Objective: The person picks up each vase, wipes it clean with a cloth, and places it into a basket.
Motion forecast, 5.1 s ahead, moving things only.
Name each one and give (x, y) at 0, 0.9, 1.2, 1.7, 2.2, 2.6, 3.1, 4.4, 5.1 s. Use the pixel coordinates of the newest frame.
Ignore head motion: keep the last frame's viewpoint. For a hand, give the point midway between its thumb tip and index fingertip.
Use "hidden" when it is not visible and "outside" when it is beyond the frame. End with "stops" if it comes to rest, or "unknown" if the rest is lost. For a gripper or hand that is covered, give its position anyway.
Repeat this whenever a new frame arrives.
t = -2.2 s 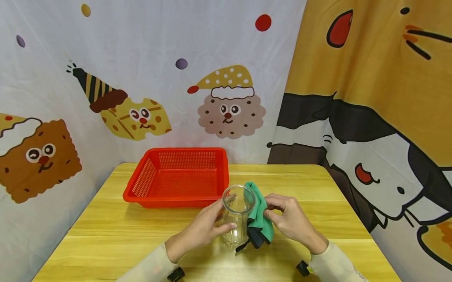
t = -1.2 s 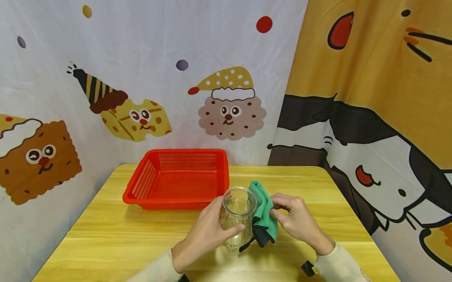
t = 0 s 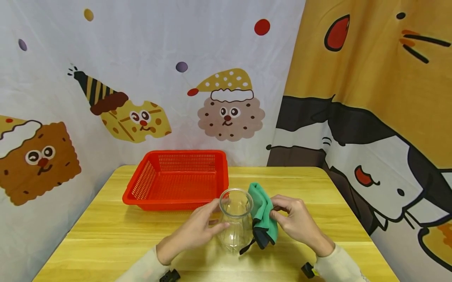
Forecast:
green and black cloth: (263, 219) (261, 218) (258, 219) (255, 219) (253, 220) (253, 221) (253, 224) (256, 233) (256, 235)
right hand: (267, 212) (264, 212) (260, 212) (255, 214) (254, 214) (253, 215) (254, 218) (255, 229) (257, 230)

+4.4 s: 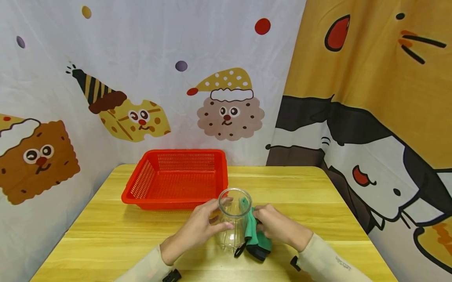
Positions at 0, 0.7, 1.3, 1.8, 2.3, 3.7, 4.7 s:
green and black cloth: (255, 233) (256, 235) (255, 234) (254, 230) (253, 227) (252, 223) (252, 227)
right hand: (255, 228) (256, 230) (258, 231) (256, 230) (252, 222) (252, 214) (253, 221)

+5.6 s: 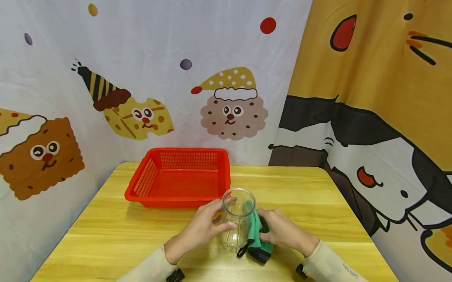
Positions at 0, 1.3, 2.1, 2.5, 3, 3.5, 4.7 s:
green and black cloth: (256, 234) (256, 233) (255, 229) (255, 227) (256, 225) (259, 226) (255, 228)
right hand: (256, 230) (252, 223) (254, 220) (253, 216) (254, 211) (257, 210) (252, 215)

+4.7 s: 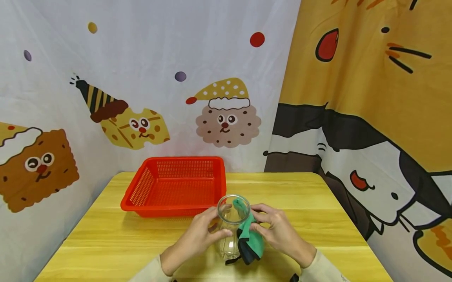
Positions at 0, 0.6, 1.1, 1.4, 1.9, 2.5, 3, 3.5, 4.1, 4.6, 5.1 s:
right hand: (247, 221) (247, 222) (249, 224) (250, 228) (249, 234) (251, 237) (250, 238) (251, 236) (251, 233) (252, 229) (252, 224)

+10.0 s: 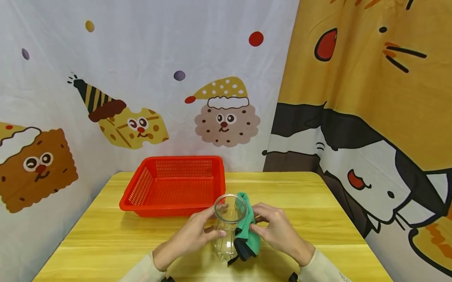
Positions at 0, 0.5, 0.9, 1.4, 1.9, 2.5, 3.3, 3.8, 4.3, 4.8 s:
green and black cloth: (246, 228) (248, 233) (248, 237) (250, 243) (250, 243) (250, 242) (250, 242) (250, 241) (250, 238) (249, 236)
right hand: (247, 222) (248, 230) (250, 234) (249, 238) (249, 238) (250, 239) (250, 239) (250, 238) stops

